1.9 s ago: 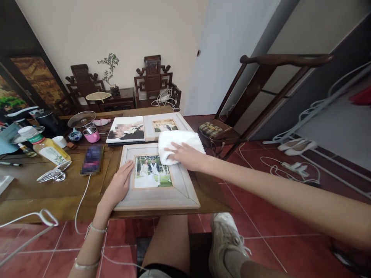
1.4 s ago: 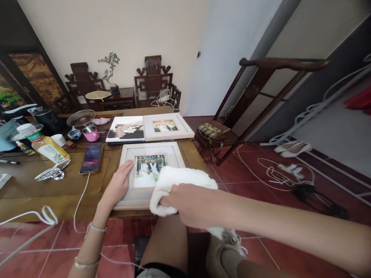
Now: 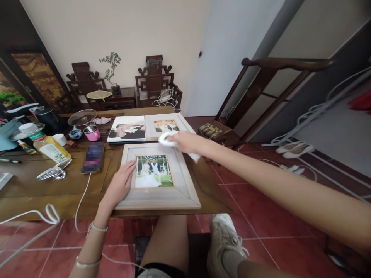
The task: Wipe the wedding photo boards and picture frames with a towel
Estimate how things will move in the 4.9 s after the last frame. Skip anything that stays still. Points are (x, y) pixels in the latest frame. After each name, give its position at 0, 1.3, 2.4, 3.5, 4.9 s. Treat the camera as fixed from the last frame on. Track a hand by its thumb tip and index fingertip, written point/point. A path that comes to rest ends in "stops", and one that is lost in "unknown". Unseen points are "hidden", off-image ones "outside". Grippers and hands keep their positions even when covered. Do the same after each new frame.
white towel: (176, 143) (175, 145) (172, 151) (177, 161) (167, 177)
right hand: (180, 144)/(166, 143) (178, 160)/(161, 153) (176, 170)/(156, 159) (180, 182)/(159, 171) (171, 197)/(147, 188)

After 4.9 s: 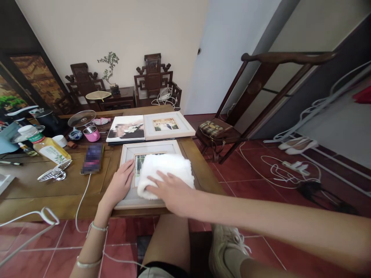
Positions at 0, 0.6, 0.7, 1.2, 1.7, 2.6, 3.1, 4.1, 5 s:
white towel: (166, 176) (166, 179) (165, 189) (161, 152) (153, 193) (160, 186) (154, 145) (145, 144) (186, 156)
right hand: (169, 196)/(146, 188) (170, 201)/(147, 192) (169, 215)/(145, 206) (164, 168)/(146, 161) (155, 219)/(133, 211) (165, 201)/(143, 207) (156, 162)/(139, 156) (149, 158)/(131, 155) (187, 170)/(169, 170)

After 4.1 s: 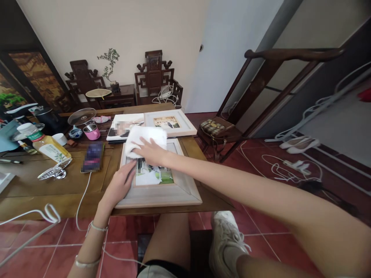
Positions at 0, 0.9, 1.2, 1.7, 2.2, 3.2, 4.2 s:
white towel: (146, 143) (188, 156) (185, 202) (181, 143) (187, 197) (182, 201) (179, 191)
right hand: (150, 157)/(132, 154) (189, 170)/(171, 170) (190, 245)/(160, 224) (191, 156)/(167, 151) (197, 237)/(161, 211) (193, 241)/(160, 219) (186, 213)/(159, 209)

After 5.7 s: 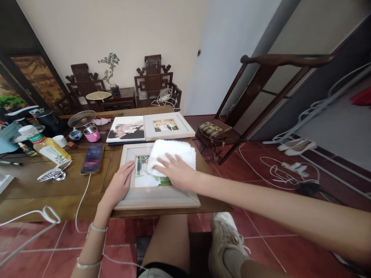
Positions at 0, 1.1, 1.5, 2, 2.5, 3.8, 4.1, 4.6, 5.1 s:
white towel: (172, 158) (173, 146) (166, 171) (168, 136) (172, 162) (164, 181) (163, 145) (163, 200) (157, 145)
right hand: (174, 176)/(154, 168) (178, 159)/(159, 156) (177, 182)/(157, 187) (173, 147)/(160, 148) (178, 179)/(159, 176) (170, 199)/(149, 195) (168, 159)/(150, 154) (164, 232)/(141, 216) (161, 159)/(144, 155)

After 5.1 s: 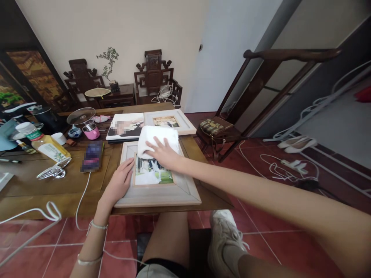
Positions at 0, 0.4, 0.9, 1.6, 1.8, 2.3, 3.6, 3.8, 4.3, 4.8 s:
white towel: (158, 143) (159, 194) (154, 147) (171, 154) (149, 137) (166, 146) (180, 174) (178, 149) (177, 194) (172, 143)
left hand: (133, 170)/(137, 161) (132, 171)/(137, 161) (132, 169)/(133, 155) (134, 171)/(139, 161) (134, 171)/(139, 163) (132, 171)/(138, 163) (126, 174)/(137, 161) stops
right hand: (162, 156)/(144, 152) (164, 221)/(139, 210) (153, 165)/(137, 159) (171, 173)/(150, 162) (153, 154)/(135, 147) (165, 157)/(150, 157) (189, 194)/(161, 183) (186, 164)/(164, 158) (183, 223)/(153, 203) (180, 156)/(160, 151)

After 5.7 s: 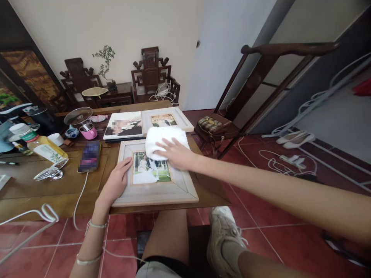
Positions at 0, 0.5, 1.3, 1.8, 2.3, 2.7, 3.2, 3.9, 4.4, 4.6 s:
white towel: (166, 144) (170, 193) (162, 161) (160, 155) (158, 183) (154, 154) (157, 177) (148, 143) (165, 175) (177, 146)
left hand: (126, 171)/(135, 161) (126, 171)/(135, 161) (127, 171)/(135, 161) (125, 171)/(134, 161) (126, 171)/(134, 160) (125, 172)/(136, 160) (126, 171)/(135, 160) (128, 167)/(129, 152) (131, 169)/(132, 158) (132, 170)/(136, 162)
right hand: (172, 159)/(153, 153) (174, 225)/(145, 207) (166, 183)/(143, 174) (166, 172)/(144, 166) (161, 206)/(136, 200) (159, 172)/(139, 167) (163, 193)/(138, 188) (147, 161)/(133, 157) (168, 193)/(151, 195) (172, 158)/(158, 156)

